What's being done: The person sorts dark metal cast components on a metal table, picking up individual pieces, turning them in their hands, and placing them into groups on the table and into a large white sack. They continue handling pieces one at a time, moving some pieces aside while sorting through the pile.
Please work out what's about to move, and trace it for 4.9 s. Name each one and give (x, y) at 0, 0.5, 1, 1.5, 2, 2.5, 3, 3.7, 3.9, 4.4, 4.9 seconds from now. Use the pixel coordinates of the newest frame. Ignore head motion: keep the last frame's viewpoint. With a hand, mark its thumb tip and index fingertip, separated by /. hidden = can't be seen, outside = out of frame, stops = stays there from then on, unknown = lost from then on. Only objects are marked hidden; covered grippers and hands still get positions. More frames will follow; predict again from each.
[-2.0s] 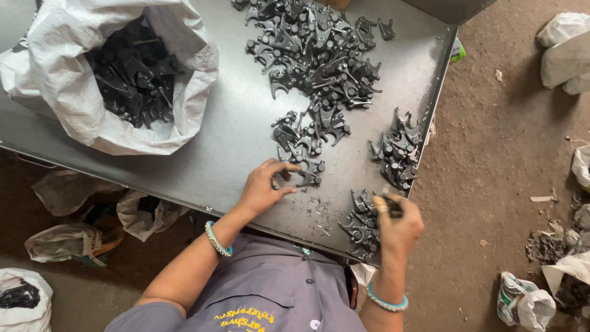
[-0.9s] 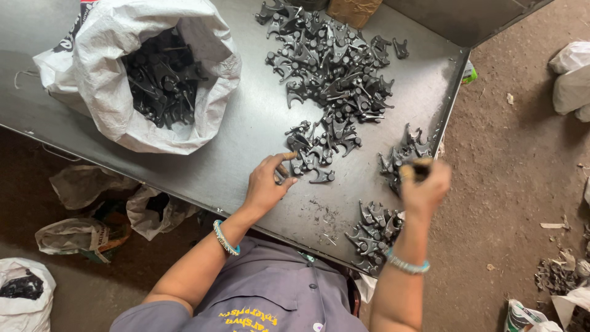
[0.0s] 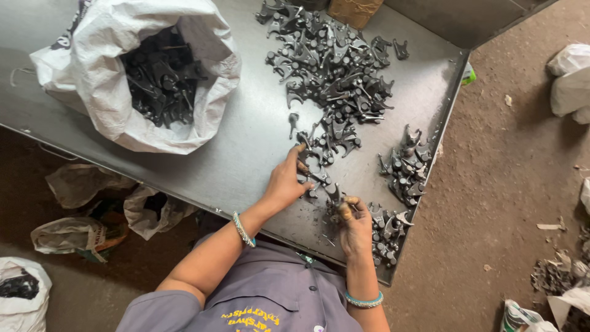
dark metal fork casting: (335, 198) (334, 199) (331, 204) (301, 198) (289, 184) (304, 191) (305, 195) (298, 185) (228, 134) hidden hidden
dark metal fork casting: (320, 180) (320, 180) (320, 180) (320, 180) (334, 184) (329, 200) (330, 208) (338, 200) (423, 174) hidden hidden
dark metal fork casting: hidden hidden hidden hidden hidden (323, 177) (323, 177) (323, 177) (323, 177) (323, 177) (339, 200)
dark metal fork casting: (293, 123) (293, 123) (293, 123) (293, 123) (293, 123) (293, 123) (293, 123) (293, 123) (293, 123) (293, 123) (299, 143)
left hand: (315, 186)/(303, 144) (330, 196)/(327, 198) (327, 196)/(322, 198) (302, 168)/(313, 186) (306, 191)/(309, 182) (327, 194)/(322, 193) (327, 196)/(320, 195) (317, 189)/(315, 188) (218, 109)/(227, 112) (253, 111)/(206, 88) (308, 171)/(305, 127)
right hand: (342, 200)/(345, 197) (346, 199)/(345, 192) (347, 205)/(344, 200) (318, 210)/(326, 201) (328, 187)/(337, 179) (346, 206)/(340, 193) (349, 203)/(340, 198) (342, 205)/(347, 196) (403, 166)/(418, 165) (333, 181)/(350, 167) (347, 198)/(350, 194)

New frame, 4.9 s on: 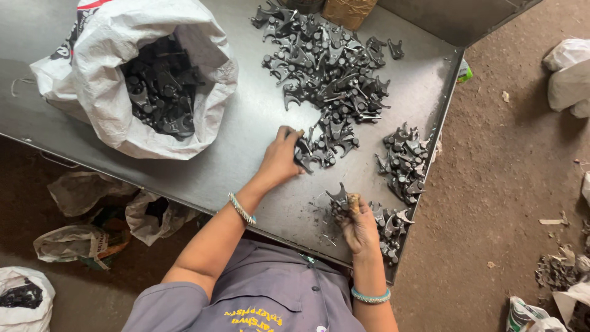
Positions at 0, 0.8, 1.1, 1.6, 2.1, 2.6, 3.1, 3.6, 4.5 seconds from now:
dark metal fork casting: (339, 200) (334, 207) (314, 203) (282, 167) (296, 179) (306, 210) (304, 216) (293, 190) hidden
dark metal fork casting: hidden (318, 180) (318, 180) (321, 189) (330, 205) (331, 211) (330, 206) (408, 172) hidden
dark metal fork casting: hidden hidden hidden hidden (312, 186) (314, 183) (314, 183) (314, 183) (336, 194)
left hand: (308, 172)/(304, 128) (331, 192)/(330, 192) (317, 178)/(322, 189) (301, 174)/(295, 157) (313, 180)/(307, 171) (328, 197)/(332, 196) (325, 191)/(331, 199) (316, 185)/(308, 186) (319, 182)/(318, 163)
right hand: (347, 199)/(350, 194) (347, 204)/(345, 200) (327, 213)/(333, 206) (310, 198)/(325, 178) (316, 212)/(326, 196) (344, 214)/(350, 198) (341, 204)/(336, 198) (386, 168)/(400, 167) (326, 196)/(340, 186)

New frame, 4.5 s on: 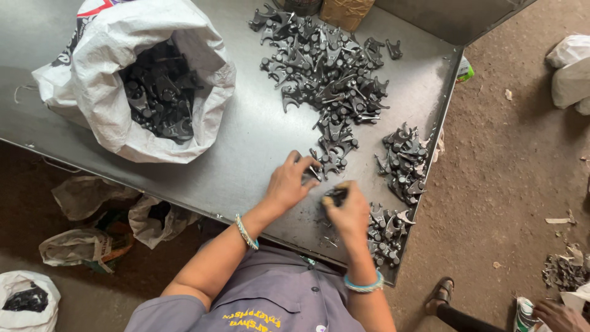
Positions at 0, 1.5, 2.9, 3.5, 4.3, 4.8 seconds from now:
dark metal fork casting: (336, 196) (324, 198) (299, 179) (306, 193) hidden hidden
dark metal fork casting: hidden hidden (330, 201) (333, 207) (294, 186) (289, 196)
dark metal fork casting: hidden hidden (333, 177) (333, 177) (329, 165) (310, 191)
left hand: (319, 184)/(318, 165) (323, 187)/(322, 191) (318, 181)/(319, 167) (332, 192)/(331, 192) (308, 173)/(312, 170) (310, 179)/(312, 183)
right hand: (327, 197)/(340, 187) (330, 204)/(334, 191) (326, 211)/(340, 197) (349, 196)/(335, 196) (319, 189)/(316, 168) (309, 195)/(315, 179)

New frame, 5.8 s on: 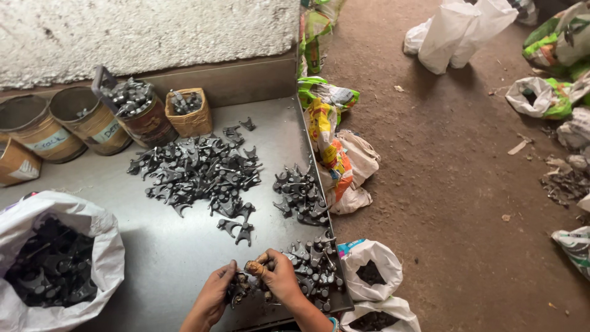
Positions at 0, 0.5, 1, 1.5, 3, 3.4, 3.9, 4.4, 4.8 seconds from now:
heap of dark metal forks: (198, 172) (198, 172) (198, 172) (198, 172) (213, 233) (217, 237) (212, 230) (205, 237) (202, 228)
dark metal fork casting: (236, 290) (241, 281) (246, 266) hidden hidden hidden hidden hidden hidden
dark metal fork casting: (255, 275) (260, 257) (262, 250) hidden hidden hidden hidden hidden hidden
left hand: (239, 248)/(250, 265) (248, 238)/(251, 265) (251, 238)/(253, 245) (61, 291)/(96, 252) (183, 177)/(175, 164) (205, 158)/(194, 140) (210, 248)/(186, 213) (234, 291)/(190, 246) (230, 266)/(183, 223)
right hand: (245, 262)/(255, 262) (262, 257)/(264, 252) (272, 245)/(274, 243) (244, 211)/(244, 199) (215, 181)/(222, 162) (211, 193)/(219, 180) (245, 186)/(250, 174) (271, 265)/(267, 222) (259, 245)/(253, 223)

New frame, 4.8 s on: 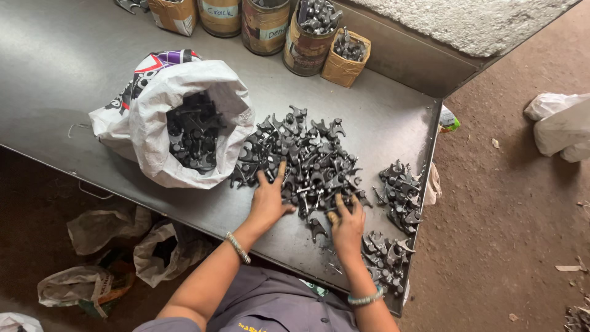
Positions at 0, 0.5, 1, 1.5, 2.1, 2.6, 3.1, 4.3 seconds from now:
heap of dark metal forks: (300, 166) (300, 152) stops
dark metal fork casting: (317, 229) (314, 224) (328, 235) (324, 235) (299, 235) (290, 208) (301, 219) (299, 220)
dark metal fork casting: hidden hidden (337, 206) (337, 206) (337, 206) (331, 231) (330, 238) (328, 237)
left hand: (299, 210)/(285, 152) (300, 201)/(284, 147) (309, 224)/(309, 212) (321, 222)/(318, 224) (296, 206)/(314, 221) (309, 214)/(295, 196) (308, 225)/(316, 214) (318, 218)/(317, 223)
right hand: (328, 209)/(335, 189) (304, 238)/(319, 215) (336, 245)/(342, 223) (334, 240)/(337, 223) (329, 235)/(336, 219) (332, 239)/(341, 223) (332, 245)/(341, 232) (340, 236)/(337, 234)

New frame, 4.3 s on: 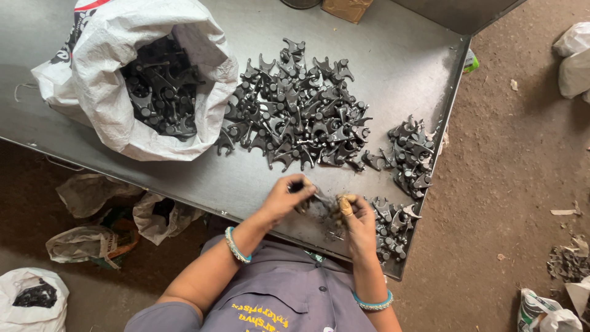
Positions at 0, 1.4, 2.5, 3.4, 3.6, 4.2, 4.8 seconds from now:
dark metal fork casting: (297, 188) (302, 216) hidden hidden hidden hidden hidden
dark metal fork casting: hidden hidden (345, 181) (335, 209) (331, 207) (283, 170) (314, 207)
dark metal fork casting: hidden hidden hidden (349, 193) (349, 193) (348, 189) (339, 207)
left hand: (318, 185)/(317, 189) (328, 190)/(329, 202) (129, 92)/(182, 67) (334, 201)/(336, 189) (336, 193)/(330, 197) (275, 149)/(285, 149) (335, 191)/(337, 193)
right hand: (342, 201)/(338, 197) (347, 198)/(340, 191) (333, 193)/(347, 169) (349, 207)/(339, 200) (350, 201)/(337, 199) (350, 209)/(345, 188) (351, 214)/(353, 192)

